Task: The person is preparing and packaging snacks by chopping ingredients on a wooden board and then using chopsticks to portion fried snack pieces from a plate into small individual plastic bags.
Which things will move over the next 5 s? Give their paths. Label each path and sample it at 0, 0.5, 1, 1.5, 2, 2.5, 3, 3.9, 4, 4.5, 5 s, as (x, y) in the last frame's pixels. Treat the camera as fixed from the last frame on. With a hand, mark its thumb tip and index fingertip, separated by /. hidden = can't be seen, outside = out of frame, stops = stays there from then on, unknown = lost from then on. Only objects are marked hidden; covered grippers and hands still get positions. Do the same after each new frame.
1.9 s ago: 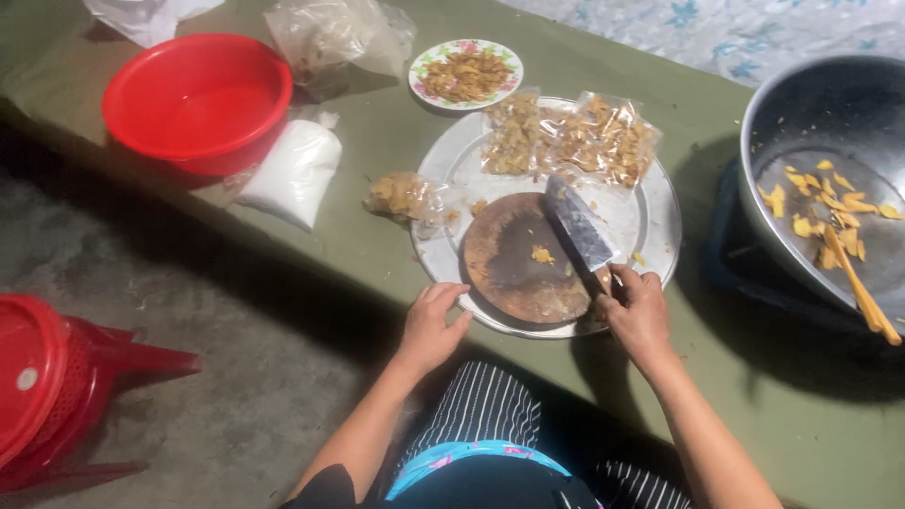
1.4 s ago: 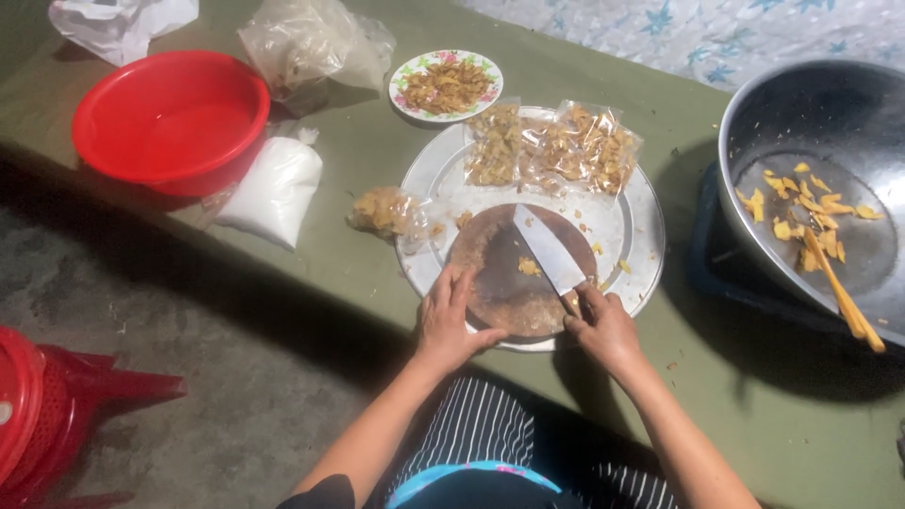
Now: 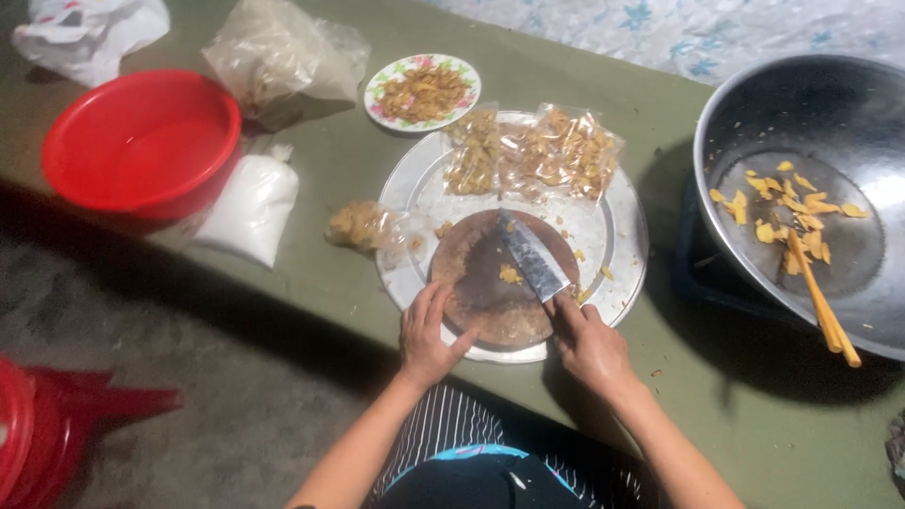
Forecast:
small open bag of yellow slices: (371, 228) (371, 228) (382, 227) (381, 211) (418, 228) (440, 243) (443, 242) (440, 244) (443, 245) (438, 234) (431, 227)
left hand: (479, 334)/(449, 287) (378, 269)/(354, 233) (369, 241)/(353, 196) (364, 234)/(361, 213) (390, 238)/(385, 215) (414, 243)/(411, 220) (412, 244)/(411, 218) (409, 245)/(410, 222) (411, 243)/(414, 223) (413, 235)/(409, 212) (411, 236)/(404, 210)
right hand: (557, 343)/(557, 299) (557, 342)/(565, 299) (552, 348)/(567, 300) (552, 348)/(566, 301) (554, 352)/(566, 302) (556, 354)/(565, 304) (556, 348)/(565, 300) (554, 346)/(564, 311) (555, 344)/(563, 310) (561, 345)/(565, 316) (565, 346)/(563, 309)

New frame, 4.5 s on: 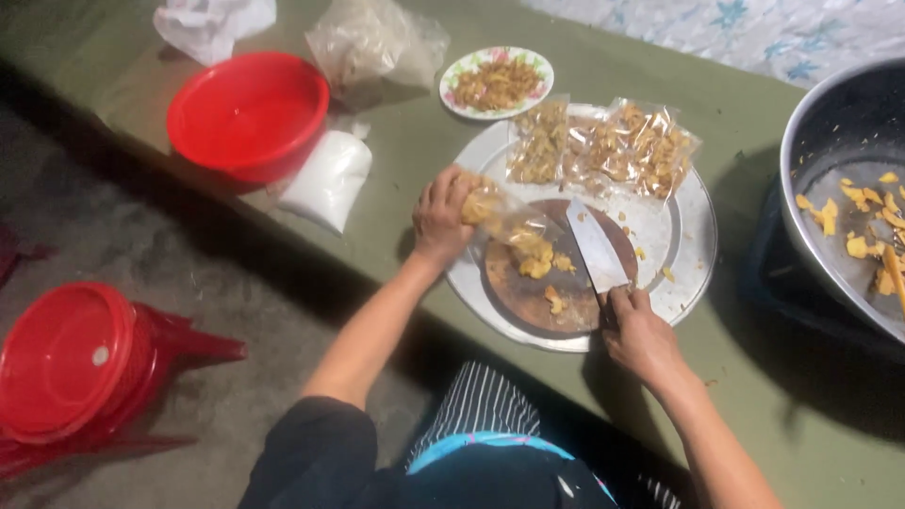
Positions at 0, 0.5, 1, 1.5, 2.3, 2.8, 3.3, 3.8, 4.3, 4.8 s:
kitchen knife with wooden handle: (602, 262) (600, 264) (600, 263) (595, 248) (599, 274) (612, 276) (591, 280) (609, 268) (610, 254) (602, 252)
small open bag of yellow slices: (493, 211) (487, 204) (433, 205) (440, 211) (431, 213) stops
small pile of yellow slices: (536, 256) (536, 256) (536, 256) (536, 256) (549, 255) (560, 257) (551, 262) (560, 247) stops
left hand: (469, 210)/(468, 186) (467, 211)/(463, 184) (421, 219)/(401, 199) (427, 231)/(408, 184) (532, 281)/(523, 270) (549, 268)/(544, 263) (565, 316)/(545, 298) (551, 268)/(539, 261) (550, 274)/(534, 270) (523, 270)/(525, 237)
right hand: (605, 334)/(613, 307) (609, 336)/(612, 299) (606, 336)/(611, 293) (609, 315)/(614, 280) (640, 323)/(630, 302) (659, 327)/(650, 301) (640, 330)/(631, 306) (634, 323)/(635, 295) (618, 318)/(623, 285) (619, 312)/(628, 284)

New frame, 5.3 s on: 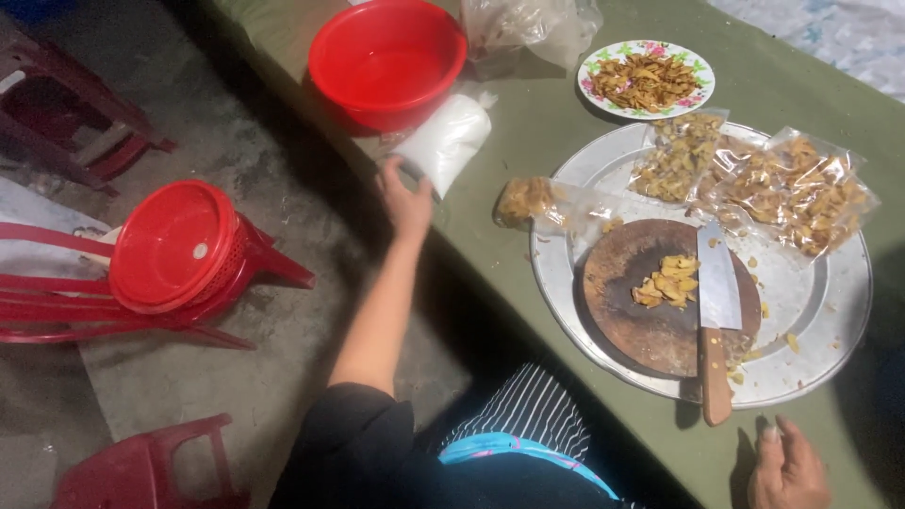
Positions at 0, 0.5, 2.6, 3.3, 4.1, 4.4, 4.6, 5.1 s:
bag of white powder: (444, 143) (452, 137) (480, 142) stops
nearly empty clear plastic bag: hidden hidden (401, 149) (406, 136) (391, 153) (393, 155) (390, 160) (388, 167)
crumpled clear bag with brown scraps: hidden hidden hidden (387, 119) (423, 133) stops
left hand: (423, 183)/(401, 159) (458, 181)/(411, 134) (381, 127)/(383, 137) (361, 116)/(363, 124) (371, 168)/(379, 163) (373, 171)/(382, 168) (377, 180)/(379, 180) (379, 189)/(383, 187)

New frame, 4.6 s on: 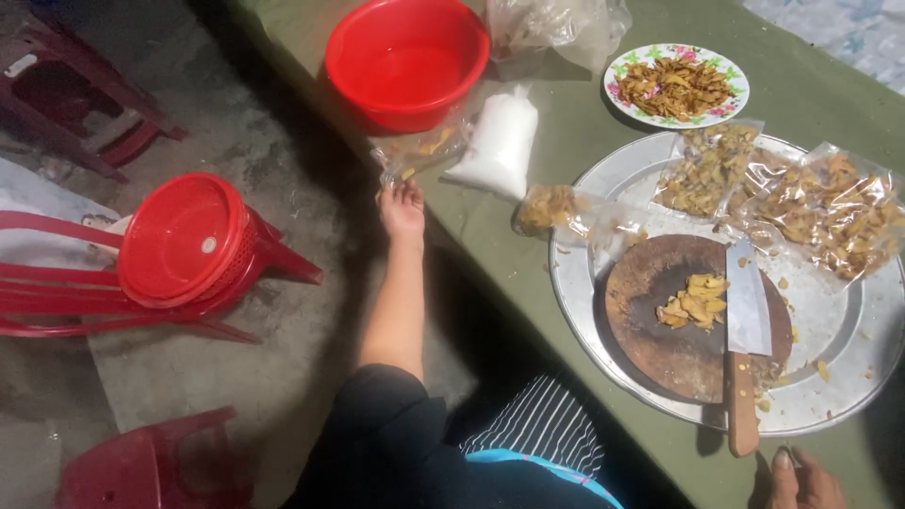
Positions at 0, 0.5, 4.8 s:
nearly empty clear plastic bag: (402, 161) (399, 168) (543, 275)
left hand: (387, 182)/(389, 182) (389, 190)/(393, 188) (417, 328)/(407, 335)
right hand: (782, 457)/(792, 450) (780, 456)/(793, 448) (766, 477)/(804, 465)

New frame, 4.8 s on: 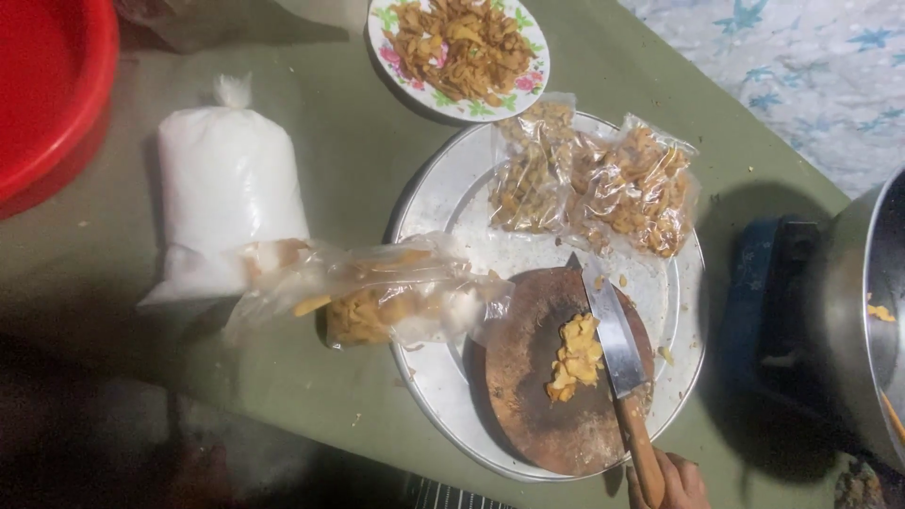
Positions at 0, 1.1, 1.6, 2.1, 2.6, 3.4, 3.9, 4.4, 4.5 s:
nearly empty clear plastic bag: (361, 290) outside (610, 493) (613, 463) (607, 445) (605, 441) (581, 417) (565, 399) (577, 411)
left hand: (214, 446)/(202, 459) outside/(566, 474) (591, 471)/(582, 437) (573, 432)/(561, 405) (559, 484)/(549, 384) (544, 409)/(548, 405) (489, 372)/(492, 365) (473, 344)/(481, 324) (498, 409)/(481, 319)
right hand: (629, 473)/(651, 448) (707, 504)/(676, 442) outside/(655, 441) (682, 458)/(693, 433) (685, 426)/(686, 408) (656, 464)/(726, 386) (657, 445)/(709, 393) (632, 480)/(658, 412) (637, 477)/(663, 408)

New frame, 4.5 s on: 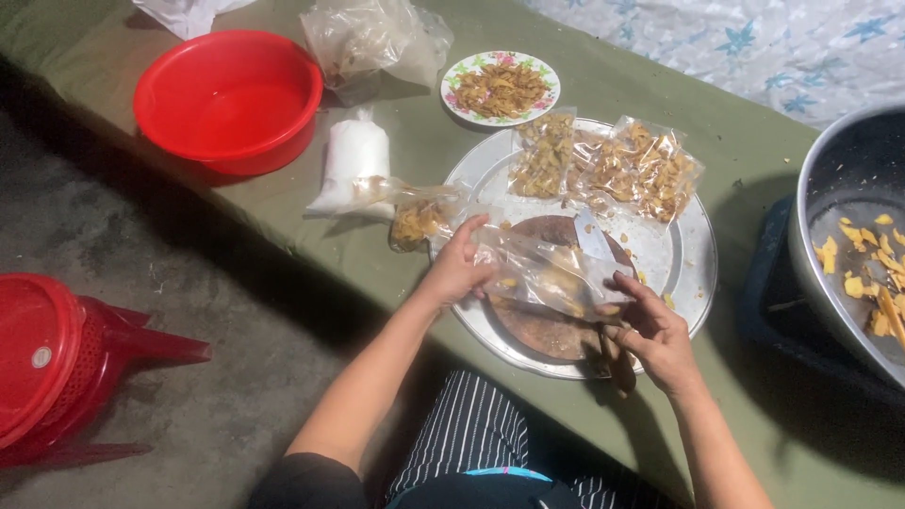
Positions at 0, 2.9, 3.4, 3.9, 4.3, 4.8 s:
nearly empty clear plastic bag: (549, 274) (529, 283) stops
floral plate of fried snack pieces: (501, 89) (496, 90) (530, 65) (646, 249) (651, 274) (664, 276)
pair of long wooden chopsticks: (892, 317) hidden hidden (858, 418) (821, 426) (769, 399)
left hand: (492, 269)/(483, 213) (477, 116)/(472, 121) (487, 102)/(482, 101) (580, 231)/(584, 228) (588, 252)/(584, 246) (595, 246)/(593, 223)

